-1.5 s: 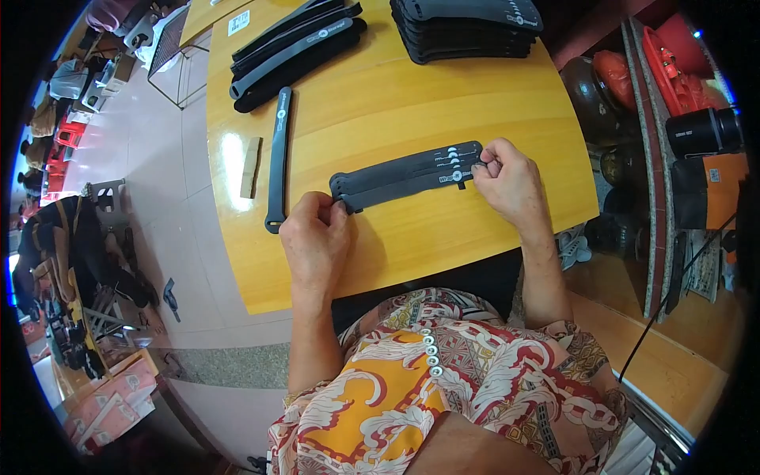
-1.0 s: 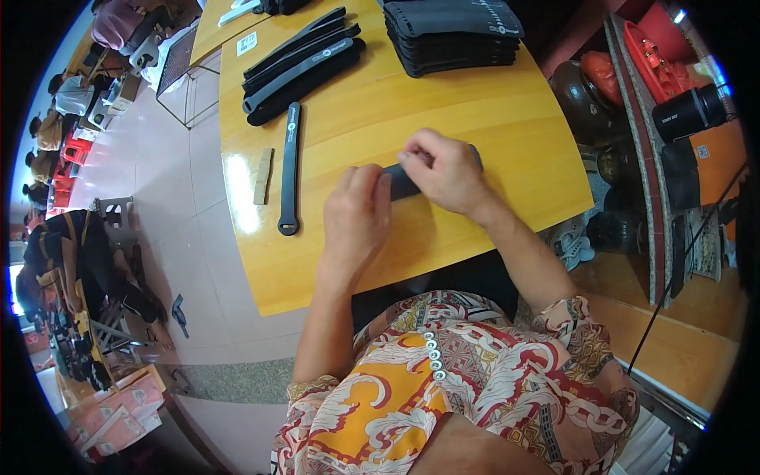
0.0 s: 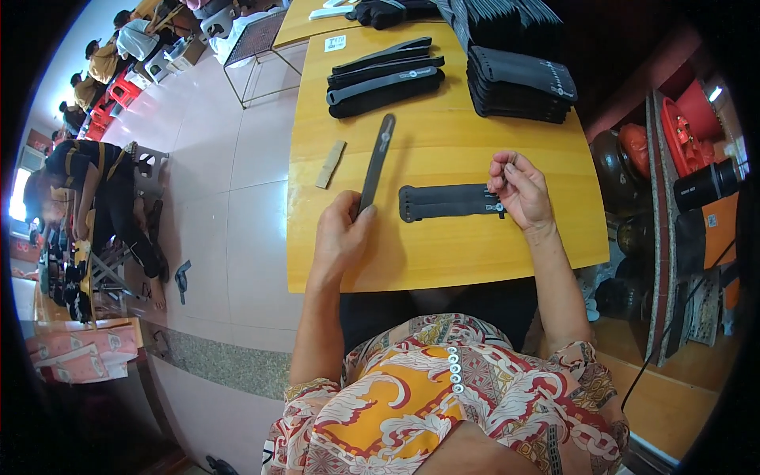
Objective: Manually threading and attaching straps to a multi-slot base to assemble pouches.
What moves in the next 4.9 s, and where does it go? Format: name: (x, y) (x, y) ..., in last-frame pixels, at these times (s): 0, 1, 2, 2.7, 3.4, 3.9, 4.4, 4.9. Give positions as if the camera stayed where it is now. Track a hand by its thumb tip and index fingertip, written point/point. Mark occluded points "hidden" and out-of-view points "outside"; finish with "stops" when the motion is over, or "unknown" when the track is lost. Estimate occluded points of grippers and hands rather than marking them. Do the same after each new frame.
long black logo strap bunch: (373, 173) (349, 175) (353, 175) (368, 176) (377, 179) (377, 176) (365, 183) (343, 185)
left hand: (363, 209)/(357, 201) (333, 201)/(361, 195) (339, 200)/(362, 200) (354, 210)/(371, 210) (367, 215)/(377, 216) (353, 208)/(376, 210) (356, 207)/(374, 219) (343, 207)/(361, 216)
right hand: (509, 167)/(499, 159) (375, 248)/(371, 239) (373, 242)/(377, 243) (377, 253)/(388, 257) (377, 255)/(383, 265) (372, 247)/(379, 253) (378, 259)/(382, 262) (371, 268)/(373, 267)

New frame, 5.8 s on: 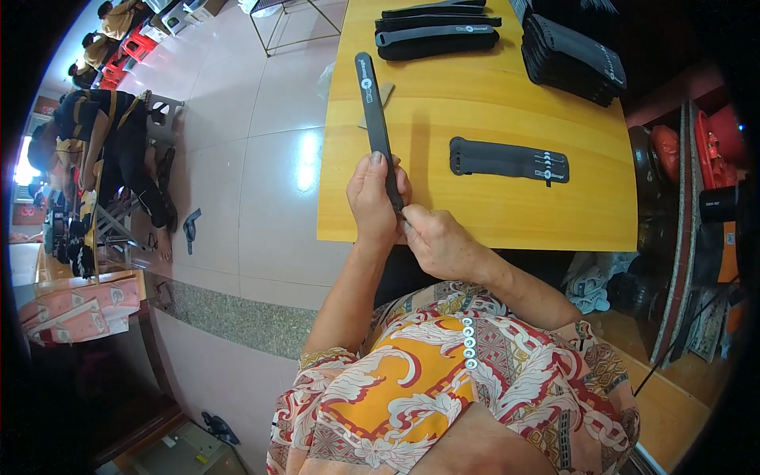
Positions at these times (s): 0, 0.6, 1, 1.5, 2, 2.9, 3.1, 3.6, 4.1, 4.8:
long black logo strap bunch: (378, 133) (408, 157) (399, 160) (394, 162) (391, 157) (391, 147) (395, 142) (426, 142) (408, 170) (401, 157)
left hand: (374, 154)/(394, 164) (372, 187)/(391, 180) (406, 224)/(392, 202) (392, 226)/(383, 194) (389, 215)/(379, 208) (382, 201)/(386, 203) (379, 197)/(381, 202) (388, 209)/(404, 205) (406, 228)/(406, 202) (383, 220)/(390, 201)
right hand: (407, 225)/(410, 227) (422, 220)/(413, 201) (405, 213)/(395, 209) (394, 214)/(388, 216) (398, 207)/(389, 207) (391, 202)/(384, 180) (389, 186)/(388, 173) (404, 170)/(394, 168) (405, 227)/(390, 219) (409, 219)/(399, 209)

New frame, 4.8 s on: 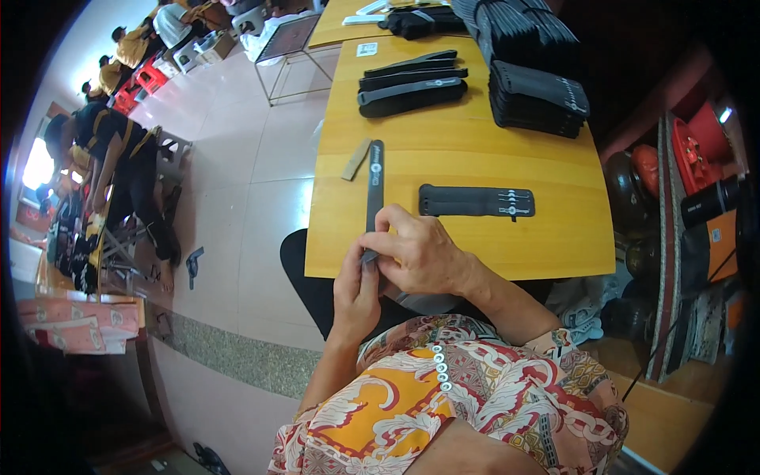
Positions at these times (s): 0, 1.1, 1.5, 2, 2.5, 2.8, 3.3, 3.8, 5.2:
long black logo strap bunch: (375, 202) (353, 178) (342, 172) (360, 166) (361, 165) (359, 166) (351, 165) (342, 169) (358, 164)
left hand: (362, 256)/(369, 240) (346, 210)/(354, 207) (328, 198)/(347, 194) (340, 194)/(367, 186) (345, 194)/(370, 188) (345, 194)/(368, 188) (348, 194)/(368, 193) (352, 197)/(365, 208) (358, 192)/(375, 199)
right hand: (381, 254)/(372, 246) (528, 143)/(529, 150) (465, 149)/(471, 150) (419, 198)/(416, 192) (382, 234)/(381, 226) (382, 233)/(382, 226) (384, 232)/(385, 229) (387, 235)/(391, 233) (397, 233)/(396, 231)

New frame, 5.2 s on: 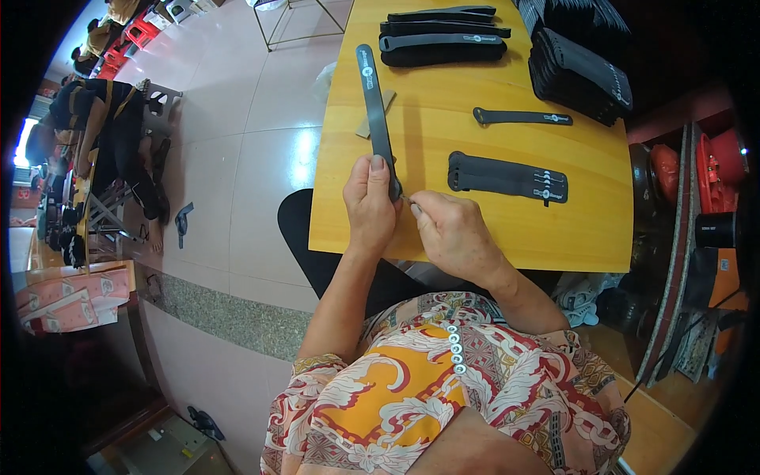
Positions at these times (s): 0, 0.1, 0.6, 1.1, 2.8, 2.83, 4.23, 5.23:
long black logo strap bunch: (378, 121) (379, 122) (390, 122) (400, 123) (394, 156) (394, 156) (419, 173) (498, 250)
left hand: (376, 155)/(395, 164) (378, 156)/(395, 166) (391, 160)/(403, 167) (393, 161)/(405, 166) (372, 210)/(352, 188) (372, 208)/(352, 187) (373, 225)/(384, 191) (474, 299)/(485, 276)
right hand: (420, 207)/(418, 204) (420, 208)/(418, 203) (419, 207)/(419, 205) (422, 203)/(415, 184) (378, 207)/(383, 200) (380, 202)/(385, 196) (401, 133)/(402, 127) (586, 103)/(582, 101)

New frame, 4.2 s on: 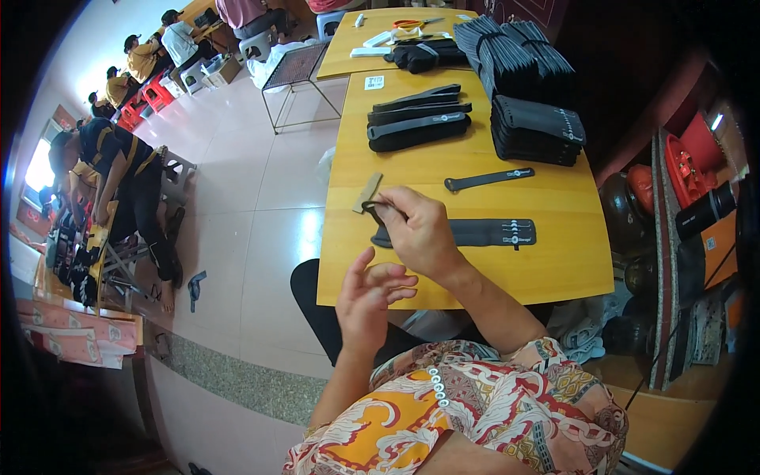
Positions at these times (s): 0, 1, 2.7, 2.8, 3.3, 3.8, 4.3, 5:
long black logo strap bunch: (398, 234) (472, 290) (386, 196) (386, 196) (390, 197) (390, 194) (399, 196) (413, 199)
left hand: (367, 278)/(374, 252) (452, 329)/(463, 312) (381, 223)/(393, 217) (383, 224)/(394, 217) (388, 224)/(396, 218) (389, 224)/(397, 217) (398, 228)/(402, 220) (408, 234)/(409, 228)
right hand: (382, 205)/(382, 200) (536, 151)/(532, 151) (414, 257)/(411, 251) (411, 260)/(408, 253) (406, 261)/(404, 255) (410, 262)/(405, 254) (413, 266)/(414, 267) (414, 263)/(417, 265)

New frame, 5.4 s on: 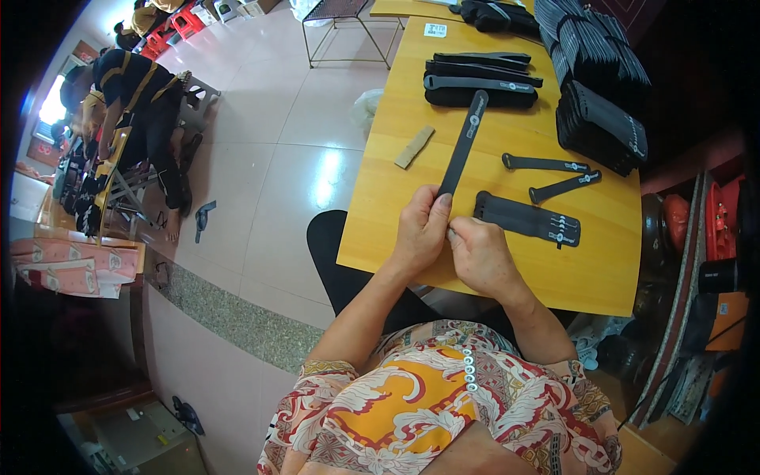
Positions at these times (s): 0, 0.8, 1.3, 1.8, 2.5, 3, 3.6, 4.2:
long black logo strap bunch: (460, 157) (469, 156) (435, 162) (424, 163) (418, 208) (422, 213) (415, 208) (407, 207)
left hand: (446, 196)/(447, 193) (451, 192)/(455, 199) (449, 188)/(451, 201) (437, 186)/(440, 200) (387, 236)/(393, 219) (415, 279)/(409, 253) (406, 267)/(382, 255) (393, 269)/(374, 242)
right hand: (452, 231)/(456, 232) (458, 230)/(464, 234) (448, 246)/(453, 250) (440, 253)/(446, 260) (431, 261)/(422, 257) (422, 267)/(409, 271) (418, 256)/(401, 254) (403, 255)/(389, 256)

